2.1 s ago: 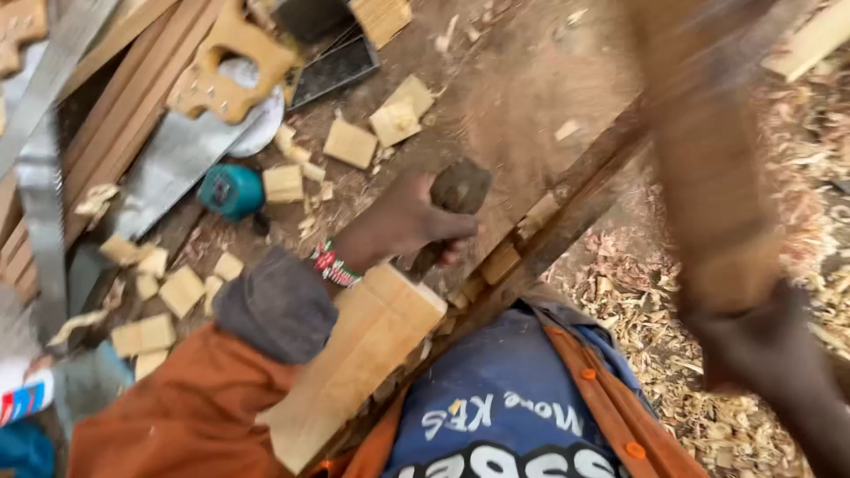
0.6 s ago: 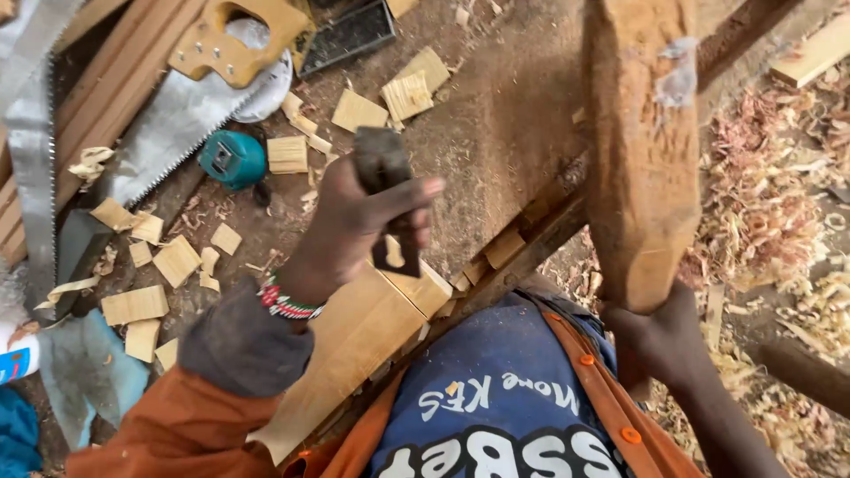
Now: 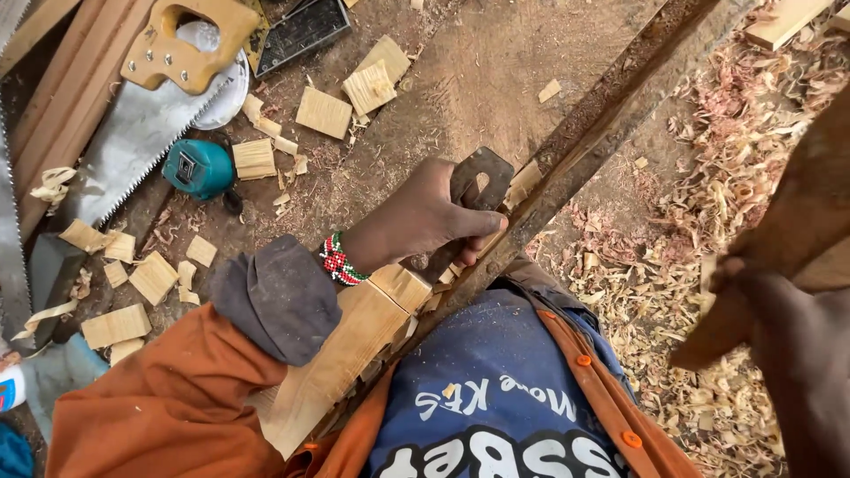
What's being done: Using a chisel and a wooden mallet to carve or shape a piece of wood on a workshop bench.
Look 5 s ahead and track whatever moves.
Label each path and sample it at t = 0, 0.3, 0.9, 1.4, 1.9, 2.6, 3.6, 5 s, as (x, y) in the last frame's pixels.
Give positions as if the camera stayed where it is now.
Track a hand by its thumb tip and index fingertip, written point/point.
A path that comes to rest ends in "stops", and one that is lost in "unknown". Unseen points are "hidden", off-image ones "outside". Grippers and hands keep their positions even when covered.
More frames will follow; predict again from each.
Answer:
wooden mallet: (794, 226) (572, 206) (660, 171) (671, 165) (752, 176) (695, 160) (789, 292) (752, 154)
flat slotted metal chisel blade: (464, 210) (439, 216) (386, 161) (407, 185) (429, 181) (368, 174) (452, 203) (432, 218)
left hand: (504, 222)/(484, 226) (473, 228)/(465, 222) (408, 128)/(404, 133) (447, 165)/(436, 160) (462, 205)/(446, 190) (411, 166)/(382, 171) (485, 219)/(472, 210) (460, 242)/(440, 239)
right hand: (717, 269)/(724, 256) (635, 340)/(652, 280) (616, 317)/(618, 297) (622, 315)/(626, 297) (653, 271)/(676, 246) (623, 303)/(627, 284) (623, 331)/(644, 289) (653, 304)/(660, 287)

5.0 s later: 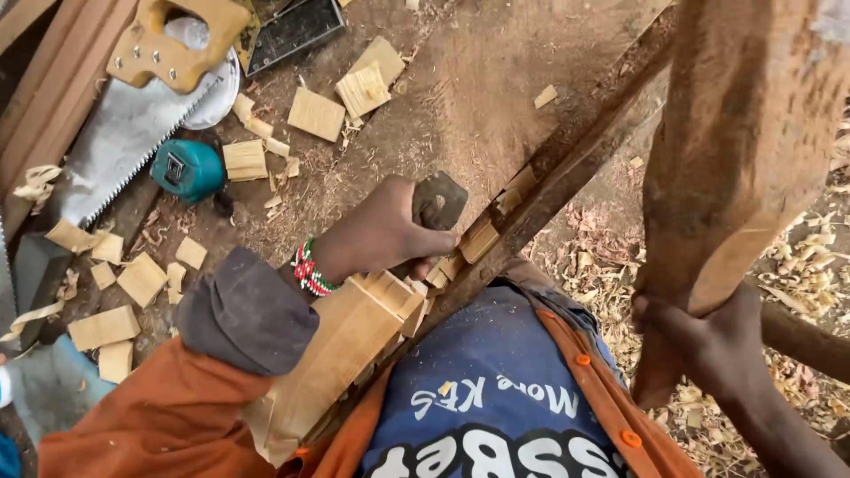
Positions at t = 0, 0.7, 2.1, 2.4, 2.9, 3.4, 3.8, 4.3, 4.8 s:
wooden mallet: (737, 159) (620, 181) (701, 202) (605, 207) (615, 212) (619, 207) (622, 202) (541, 214) (521, 225)
flat slotted metal chisel blade: (428, 219) (150, 246) (267, 203) (318, 200) (403, 208) (410, 213) (431, 213) (429, 220) (425, 225)
left hand: (456, 243)/(436, 240) (196, 231)/(195, 275) (260, 185)/(262, 208) (285, 138)/(300, 154) (449, 215)/(423, 197) (455, 225)/(433, 222) (462, 236)/(445, 238) (454, 238)/(441, 231) (449, 246)/(443, 228)
right hand: (643, 305)/(648, 288) (597, 328)/(603, 307) (634, 332)/(645, 314) (580, 340)/(603, 318) (586, 346)/(610, 323) (581, 342)/(610, 325) (588, 342)/(612, 324) (582, 350)/(608, 285) (585, 355)/(615, 277)

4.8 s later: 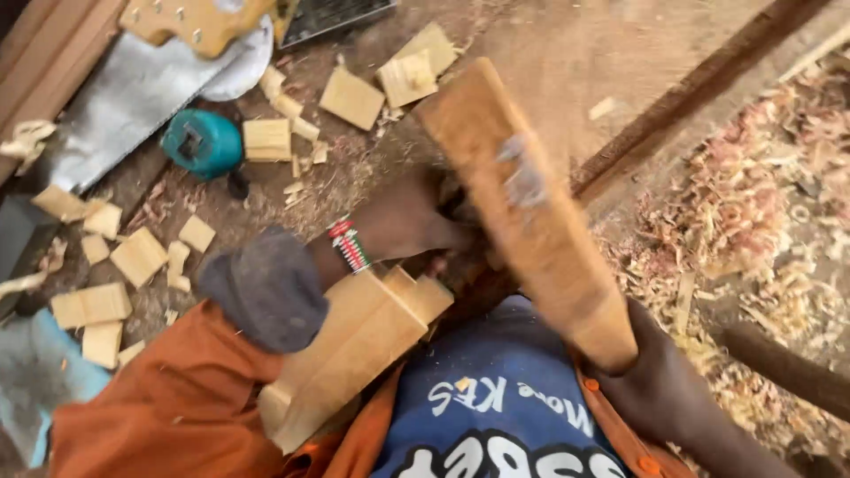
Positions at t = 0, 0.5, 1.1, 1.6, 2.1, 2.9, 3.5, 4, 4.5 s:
wooden mallet: (538, 226) (532, 226) (595, 194) (604, 194) (597, 197) (796, 348) (785, 266) (777, 220) (800, 250)
flat slotted metal chisel blade: (458, 219) (448, 222) (413, 269) (343, 233) (413, 196) (502, 226) (501, 220) (490, 226) (463, 244)
left hand: (482, 243)/(476, 224) (471, 258)/(456, 245) (432, 302)/(426, 279) (376, 248)/(377, 230) (462, 184)/(428, 184) (537, 242)/(516, 241) (532, 239)/(517, 233) (522, 242)/(501, 240) (505, 267)/(485, 260)
right hand: (591, 361)/(627, 286) (581, 368)/(616, 290) (587, 339)/(601, 313) (587, 339)/(603, 308) (581, 334)/(597, 305) (678, 342)/(715, 306) (710, 315)/(716, 298) (682, 325)/(692, 301) (703, 347)/(712, 323)

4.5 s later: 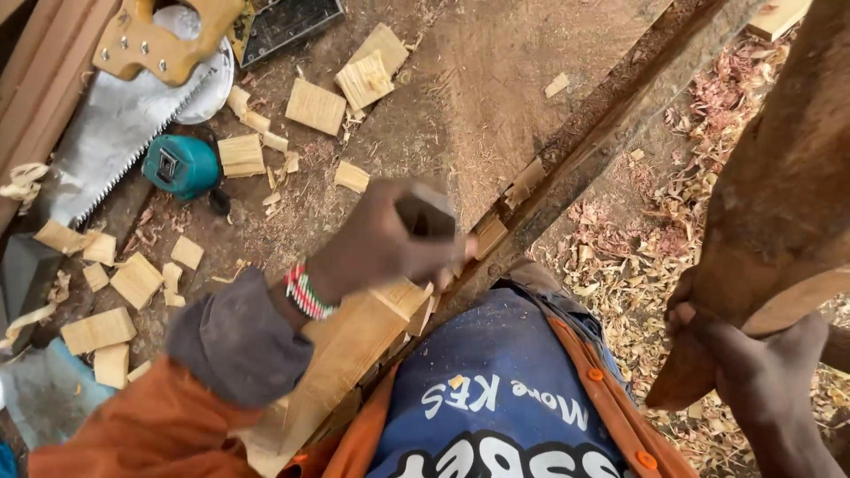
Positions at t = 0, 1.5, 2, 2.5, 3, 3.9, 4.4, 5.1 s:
wooden mallet: (784, 206) (632, 169) (595, 177) (595, 180) (616, 162) (626, 129) (640, 138) (551, 206)
flat slotted metal chisel blade: (425, 226) (241, 198) (371, 167) (391, 175) (431, 177) (336, 254) (311, 180) (409, 210)
left hand: (469, 246)/(449, 240) (148, 110)/(181, 152) (403, 142)/(390, 144) (437, 175)/(412, 178) (458, 204)/(443, 195) (384, 290)/(366, 277) (345, 161)/(319, 172) (444, 216)/(432, 213)
right hand: (688, 314)/(697, 290) (617, 324)/(639, 292) (588, 333)/(606, 298) (587, 333)/(606, 298) (613, 313)/(636, 290) (611, 300)/(632, 267) (603, 306)/(617, 276) (612, 353)/(618, 280)

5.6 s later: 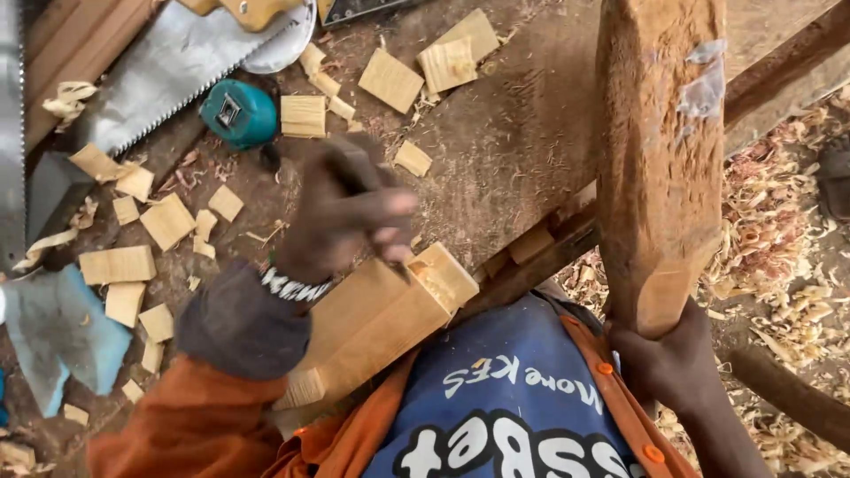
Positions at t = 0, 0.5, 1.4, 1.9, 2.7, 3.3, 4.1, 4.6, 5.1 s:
wooden mallet: (661, 173) (632, 181) (569, 200) (614, 186) (608, 192) (621, 195) (609, 201) (603, 200) (693, 222)
flat slotted metal chisel blade: (372, 202) (351, 158) (402, 185) (372, 151) (438, 226) (405, 147) (425, 161) (468, 177) (514, 214)
left hand: (400, 202)/(375, 207) (318, 82)/(375, 137) (418, 137)/(419, 165) (360, 68)/(389, 90) (438, 245)/(433, 227) (375, 62)/(428, 61) (418, 95)/(467, 111) (502, 148)/(483, 160) (557, 222)/(537, 224)
right hand: (618, 330)/(627, 309) (602, 334)/(620, 305) (644, 345)/(663, 278) (579, 317)/(619, 292) (577, 321)/(604, 302) (580, 318)/(603, 302) (577, 323)/(594, 311) (572, 321)/(592, 305) (613, 336)/(632, 316)

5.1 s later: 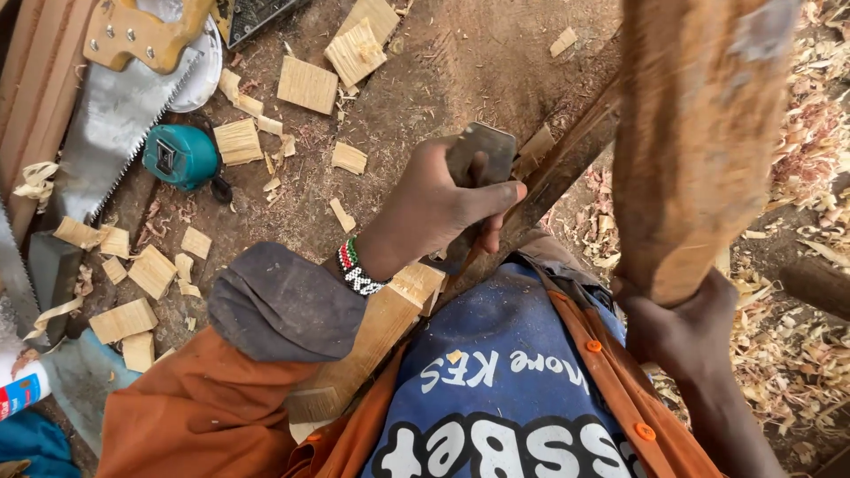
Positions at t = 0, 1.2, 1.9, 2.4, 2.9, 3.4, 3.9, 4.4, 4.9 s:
wooden mallet: (697, 146) (734, 167) (658, 169) (650, 176) (650, 174) (637, 184) (648, 194) (669, 195) (761, 209)
flat slotted metal chisel blade: (471, 193) (480, 205) (468, 197) (456, 193) (428, 162) (454, 180) (463, 169) (510, 196) (497, 185)
left hand: (519, 192)/(499, 198) (515, 216)/(496, 216) (508, 198)/(489, 201) (501, 188)/(483, 194) (447, 122)/(428, 125) (502, 169)/(474, 169) (506, 160)/(477, 156) (549, 206)/(534, 206) (539, 195)/(520, 201)
right hand: (622, 291)/(643, 264) (657, 309)/(681, 283) (624, 317)/(637, 300) (616, 318)/(625, 300) (610, 318)/(619, 302) (609, 323)/(617, 303) (613, 322)/(623, 296) (619, 318)/(626, 297) (669, 302)/(681, 282)

